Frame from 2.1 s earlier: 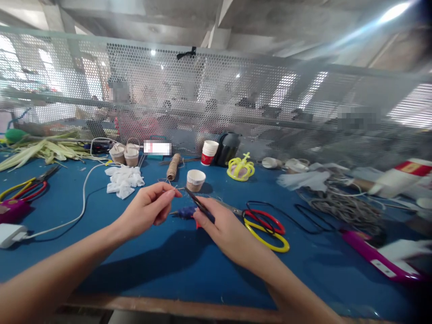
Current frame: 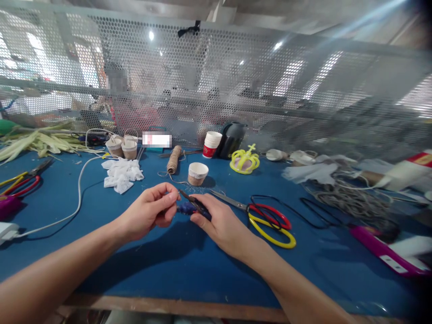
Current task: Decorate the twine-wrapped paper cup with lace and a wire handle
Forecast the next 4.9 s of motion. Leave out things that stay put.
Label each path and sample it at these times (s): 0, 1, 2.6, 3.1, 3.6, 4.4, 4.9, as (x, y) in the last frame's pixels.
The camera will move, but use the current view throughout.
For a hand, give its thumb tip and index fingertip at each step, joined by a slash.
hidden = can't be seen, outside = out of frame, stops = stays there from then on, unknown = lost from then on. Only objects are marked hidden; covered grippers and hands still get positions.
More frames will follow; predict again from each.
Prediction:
dark-handled pliers: (195, 203) (196, 205) (197, 205) (204, 196) (210, 192) (201, 198) (201, 203)
thin metal wire: (177, 193) (157, 228) (172, 209) (166, 214) (172, 203) (177, 195) (177, 199)
left hand: (178, 190)/(175, 199) (181, 200)/(177, 208) (183, 198)/(180, 205) unknown
right hand: (189, 214)/(187, 198) (190, 219)/(189, 199) (188, 215)/(189, 206) (197, 198)/(194, 202) (201, 195)/(196, 199) (191, 208)/(195, 197) (192, 214)/(193, 201)

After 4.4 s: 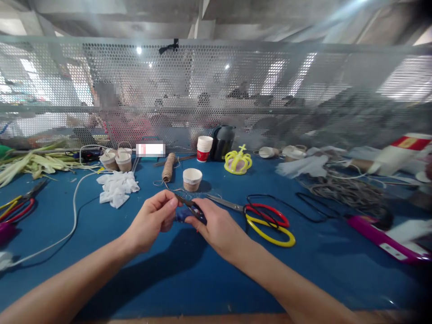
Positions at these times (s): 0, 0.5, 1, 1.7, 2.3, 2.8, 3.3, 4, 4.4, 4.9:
dark-handled pliers: (192, 206) (191, 211) (191, 208) (194, 205) (191, 203) (195, 201) (209, 174) (199, 158) (201, 177) (201, 177)
thin metal wire: (169, 205) (168, 210) (169, 211) (164, 223) (164, 217) (158, 197) (157, 194) (159, 190) (160, 198) (166, 203)
left hand: (180, 197)/(176, 207) (176, 204)/(175, 214) (176, 201)/(177, 211) (176, 207)/(178, 210) (175, 202)/(170, 210) (153, 181)/(149, 190) (155, 183)/(151, 190) (152, 180)/(149, 188) (160, 188)/(155, 196) (166, 195)/(161, 200)
right hand: (184, 217)/(189, 205) (184, 223)/(186, 209) (184, 220)/(188, 208) (187, 211)/(187, 207) (188, 210)/(185, 210) (187, 208)/(183, 206) (198, 176)/(200, 176) (198, 153)/(199, 158) (178, 217)/(178, 220) (172, 219)/(172, 226)

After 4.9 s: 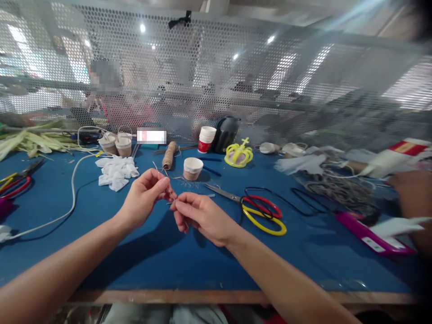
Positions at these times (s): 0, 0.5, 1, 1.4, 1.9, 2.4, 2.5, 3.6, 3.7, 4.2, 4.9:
thin metal wire: (169, 187) (172, 196) (173, 196) (173, 196) (172, 196) (173, 197) (173, 198) (172, 196) (174, 200) (176, 202) (172, 194)
left hand: (170, 179)/(165, 184) (173, 182)/(166, 185) (175, 187)/(169, 189) (176, 188)/(169, 189) (174, 182)/(170, 192) (175, 184)/(171, 194) (176, 184)/(172, 194) (169, 176)/(170, 183) (172, 179)/(173, 187) (173, 182)/(173, 189) (165, 174)/(166, 177)
right hand: (175, 202)/(174, 209) (175, 208)/(175, 219) (179, 208)/(178, 215) (181, 208)/(179, 215) (178, 207)/(175, 210) (178, 208)/(176, 213) (178, 209)/(176, 214) (179, 205)/(176, 212) (178, 203)/(175, 210) (176, 207)/(175, 211) (177, 208)/(176, 214)

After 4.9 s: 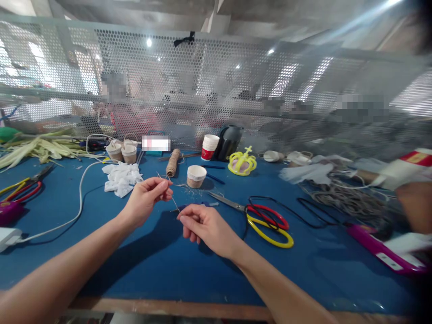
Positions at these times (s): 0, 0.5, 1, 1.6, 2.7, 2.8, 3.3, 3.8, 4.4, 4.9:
thin metal wire: (175, 202) (179, 202) (177, 202) (177, 207) (167, 208) (154, 204) hidden hidden hidden hidden
blue hot glue gun: (197, 207) (197, 207) (197, 207) (197, 207) (197, 207) (197, 207) (197, 207) (197, 207) (210, 207) (214, 184)
left hand: (169, 182)/(170, 185) (174, 188)/(175, 189) (171, 185)/(169, 189) (177, 191)/(172, 196) (175, 207)/(176, 213) (171, 204)/(171, 209) (166, 199)/(163, 200) (182, 186)/(182, 185) (156, 189)/(155, 191) (188, 185)/(186, 175)
right hand: (180, 217)/(179, 222) (181, 210)/(182, 217) (182, 209)/(183, 218) (180, 219)/(176, 219) (192, 203)/(196, 214) (200, 195)/(203, 206) (223, 184)/(221, 182) (204, 200)/(209, 206) (206, 221)/(210, 218) unknown

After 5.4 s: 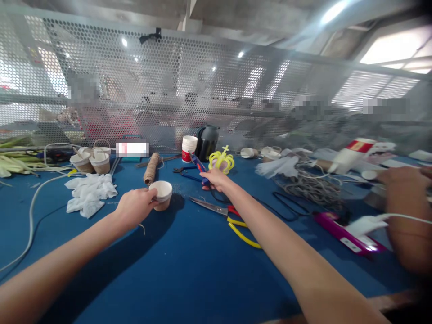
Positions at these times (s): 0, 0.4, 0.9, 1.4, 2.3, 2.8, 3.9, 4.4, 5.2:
blue hot glue gun: (192, 176) (194, 166) (194, 162) (202, 186) (199, 203) (200, 205) (199, 210) (199, 210) (203, 209)
twine-wrapped paper cup: (161, 195) (162, 196) (168, 190) stops
left hand: (156, 200)/(153, 200) (157, 202)/(155, 202) (165, 196)/(164, 190) (155, 204)/(164, 214) (145, 207)/(148, 216) stops

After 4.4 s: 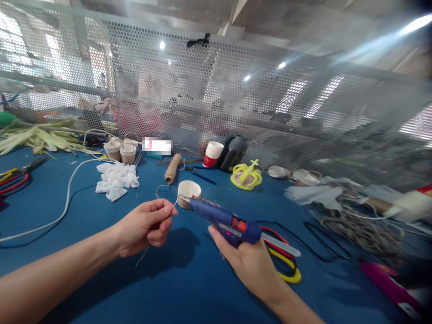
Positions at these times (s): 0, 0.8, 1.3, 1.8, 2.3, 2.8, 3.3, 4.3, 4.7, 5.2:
blue hot glue gun: (225, 222) (230, 222) (230, 223) (231, 222) (231, 221) (232, 218) (230, 217) (242, 202) (235, 185) (225, 190)
left hand: (173, 206)/(174, 216) (173, 205)/(174, 215) (176, 206)/(173, 213) (175, 206)/(170, 212) (174, 207)/(170, 211) (174, 205)/(170, 213) (171, 203)/(169, 210) (175, 206)/(171, 214) (178, 204)/(173, 210) (177, 201)/(176, 205)
right hand: (211, 230)/(209, 232) (213, 228)/(210, 232) (213, 230)/(210, 233) (214, 228)/(211, 229) (214, 228)/(210, 227) (214, 228)/(215, 237) (213, 227)/(216, 240) (226, 210)/(225, 214) (225, 183)/(227, 193) (225, 189)/(234, 197)

